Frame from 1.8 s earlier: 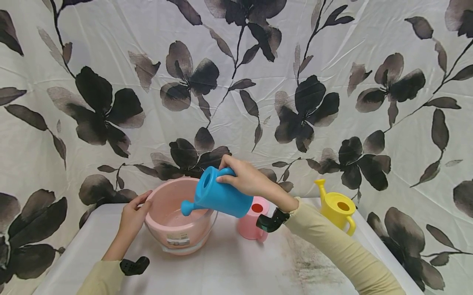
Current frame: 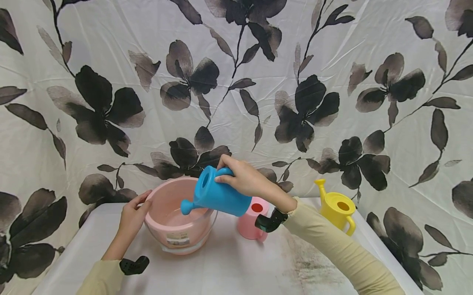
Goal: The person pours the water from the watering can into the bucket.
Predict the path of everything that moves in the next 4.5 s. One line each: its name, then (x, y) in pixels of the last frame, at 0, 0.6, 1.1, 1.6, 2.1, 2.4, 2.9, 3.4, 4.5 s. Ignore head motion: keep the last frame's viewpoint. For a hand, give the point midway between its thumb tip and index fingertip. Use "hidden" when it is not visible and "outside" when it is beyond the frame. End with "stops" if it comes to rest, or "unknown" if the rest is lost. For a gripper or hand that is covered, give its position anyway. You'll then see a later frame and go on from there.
blue watering can: (222, 192) (221, 187) (222, 185) (224, 185) (226, 185) (226, 184) (230, 188) (239, 191) (283, 195)
right hand: (211, 176) (211, 173) (211, 172) (213, 172) (218, 170) (222, 167) (234, 172) (249, 180) (299, 191)

